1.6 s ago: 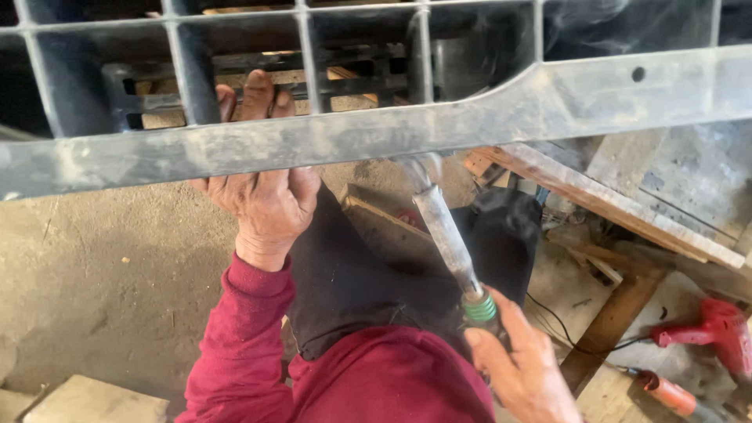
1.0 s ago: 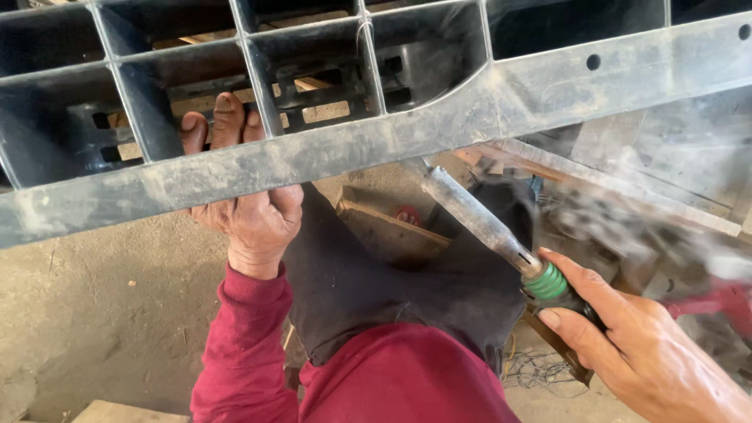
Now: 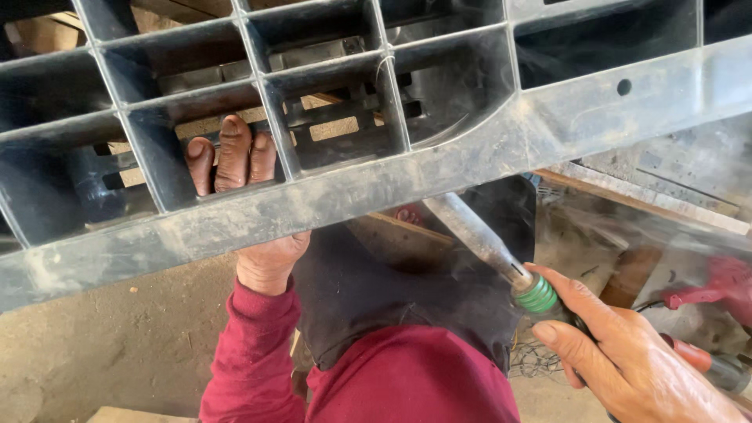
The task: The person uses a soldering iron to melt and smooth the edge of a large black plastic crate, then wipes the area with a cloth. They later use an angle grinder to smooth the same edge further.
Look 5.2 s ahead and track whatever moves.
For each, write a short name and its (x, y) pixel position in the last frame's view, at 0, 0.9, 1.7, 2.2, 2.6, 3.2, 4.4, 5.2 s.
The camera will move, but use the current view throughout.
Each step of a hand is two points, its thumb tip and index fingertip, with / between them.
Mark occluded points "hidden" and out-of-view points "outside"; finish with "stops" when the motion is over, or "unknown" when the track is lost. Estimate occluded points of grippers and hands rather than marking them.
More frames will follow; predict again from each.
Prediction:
soldering iron with green collar: (522, 280) (513, 278) (490, 289) (519, 294) (522, 303) (575, 313) (703, 303) (549, 280)
small crumpled grey cloth: hidden hidden hidden hidden hidden hidden (655, 240) (471, 160)
left hand: (310, 181)/(265, 134) (312, 185)/(269, 134) (315, 193)/(270, 132) (313, 186)/(273, 137) (392, 207)/(383, 156) (628, 371)/(621, 347) (634, 254)/(665, 230) (470, 189)/(478, 155)
right hand: (545, 330)/(539, 273) (532, 324)/(535, 264) (509, 339)/(505, 282) (531, 345)/(525, 302) (523, 349)/(518, 313) (569, 359)/(565, 317) (674, 350)/(664, 295) (535, 324)/(532, 277)

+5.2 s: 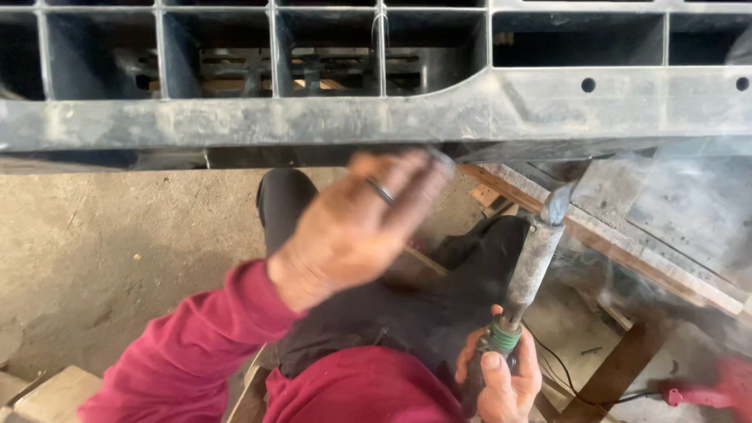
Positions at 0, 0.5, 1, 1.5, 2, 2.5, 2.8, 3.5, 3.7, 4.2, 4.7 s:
soldering iron with green collar: (513, 313) (508, 300) (501, 307) (500, 302) (492, 267) (490, 253) (493, 245) (488, 284) (494, 295) (506, 281) (473, 287)
small crumpled grey cloth: (437, 159) (358, 160) (415, 152) (364, 193) (396, 249) (386, 203) (385, 200) (381, 201) (377, 201) (352, 196) (338, 200)
left hand: (433, 187)/(443, 154) (379, 178)/(394, 141) (403, 172)/(414, 146) (356, 209)/(358, 187) (388, 247)/(398, 236) (378, 168)/(386, 180) (378, 166)/(382, 176) (378, 172)/(379, 169) (376, 173)/(372, 166) (352, 213)/(345, 174) (334, 203)/(333, 181)
right hand: (490, 352)/(499, 308) (488, 342)/(494, 299) (481, 347)/(488, 304) (484, 343)/(491, 301) (486, 304)/(502, 268) (486, 290)/(500, 254) (489, 276)/(508, 242) (490, 338)/(495, 288) (502, 359)/(501, 298) (527, 354)/(527, 288) (494, 353)/(500, 294)

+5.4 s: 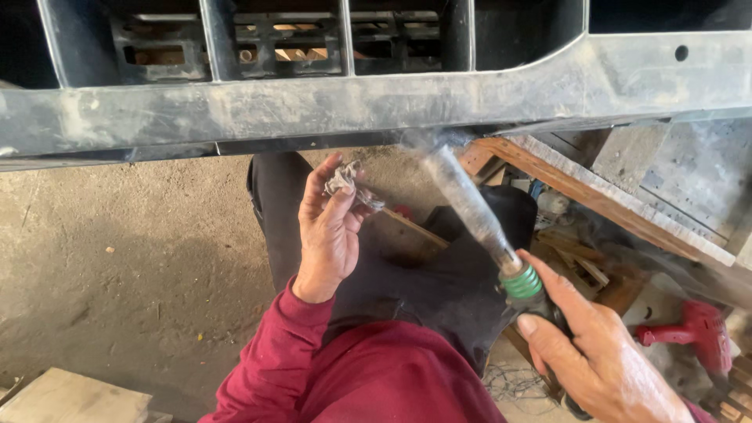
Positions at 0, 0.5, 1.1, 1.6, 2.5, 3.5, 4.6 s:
soldering iron with green collar: (508, 261) (494, 271) (519, 268) (464, 259) (546, 248) (481, 260) (515, 277)
small crumpled grey cloth: (348, 184) (349, 185) (366, 194) (361, 192) (419, 180) (371, 184) (351, 186)
left hand: (346, 189)/(337, 160) (351, 188)/(340, 157) (365, 199)/(359, 168) (363, 202)/(350, 169) (413, 183)/(432, 150) (392, 207)/(365, 160) (354, 189)/(346, 167)
right hand: (528, 326)/(525, 260) (518, 334)/(516, 272) (530, 325)/(527, 268) (466, 301)/(473, 261) (555, 277)/(577, 249) (485, 301)/(489, 258) (538, 352)/(540, 286)

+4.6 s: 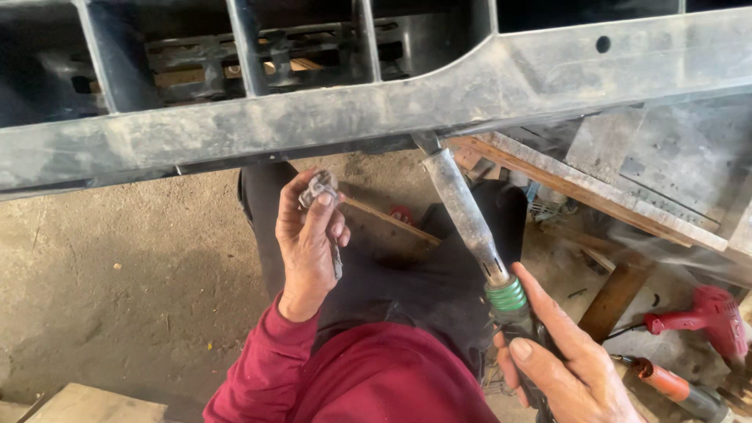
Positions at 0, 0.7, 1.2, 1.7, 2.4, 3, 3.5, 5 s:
soldering iron with green collar: (495, 271) (475, 271) (472, 265) (455, 275) (477, 257) (453, 240) (479, 239) (464, 261)
small crumpled grey cloth: (321, 192) (302, 198) (301, 197) (293, 176) (353, 139) (407, 116) (444, 151) (401, 217)
left hand: (324, 195)/(315, 172) (308, 209)/(294, 179) (308, 209)/(293, 178) (292, 209)/(271, 167) (349, 155)/(342, 118) (398, 138)/(384, 126) (435, 164)/(438, 136) (393, 232)/(389, 215)
right hand: (520, 348)/(522, 279) (503, 344)/(501, 280) (493, 341)/(499, 274) (482, 350)/(484, 282) (487, 308)/(485, 256) (454, 284)/(456, 246) (475, 281)/(477, 249) (458, 307)/(466, 271)

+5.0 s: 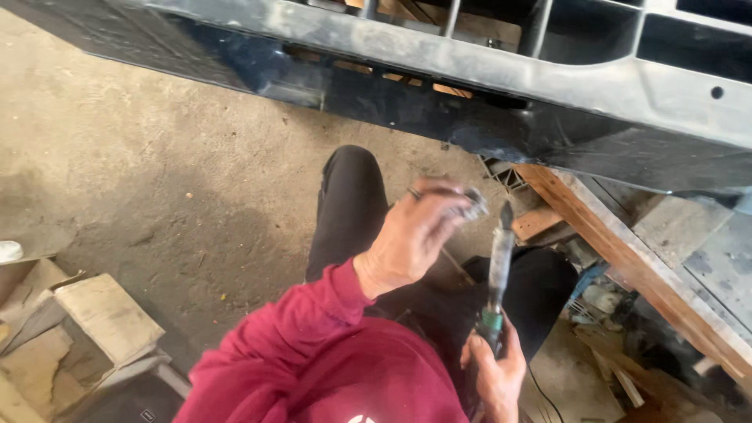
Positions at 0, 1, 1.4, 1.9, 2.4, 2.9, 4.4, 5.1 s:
soldering iron with green collar: (495, 300) outside outside outside outside outside outside outside
small crumpled grey cloth: (470, 207) outside outside outside outside outside outside outside
left hand: (458, 217)/(461, 201) outside outside outside outside outside outside outside
right hand: (473, 339)/(493, 311) outside outside outside outside outside outside outside

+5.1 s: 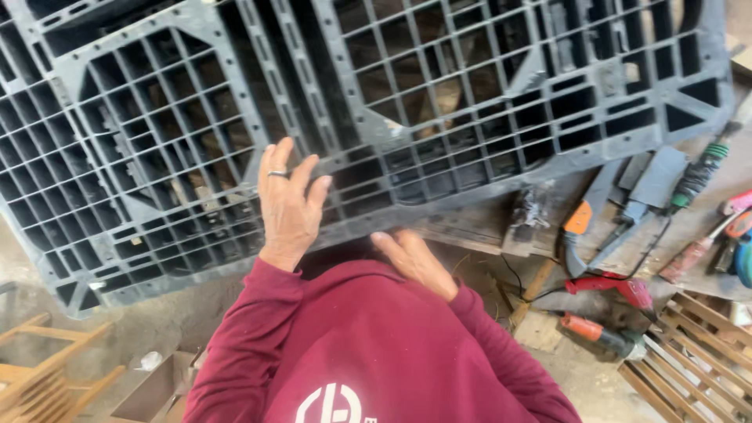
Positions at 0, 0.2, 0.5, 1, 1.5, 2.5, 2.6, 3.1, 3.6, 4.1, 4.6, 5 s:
worn wooden chair: hidden hidden (391, 334) (391, 334) (391, 334) (391, 334) (391, 334) (391, 334) outside outside outside outside
left hand: (328, 180)/(314, 156) (308, 199)/(299, 156) (294, 197)/(293, 157) (290, 195)/(298, 161) (288, 197)/(290, 170) (179, 297)/(177, 276) (167, 314)/(169, 300) outside outside outside outside outside
right hand: (378, 234)/(378, 248) (327, 237)/(324, 220) (318, 228)/(339, 219) (310, 227)/(319, 213) (318, 234)/(322, 217) (216, 301)/(224, 287) (200, 323)/(210, 310) outside outside outside outside outside

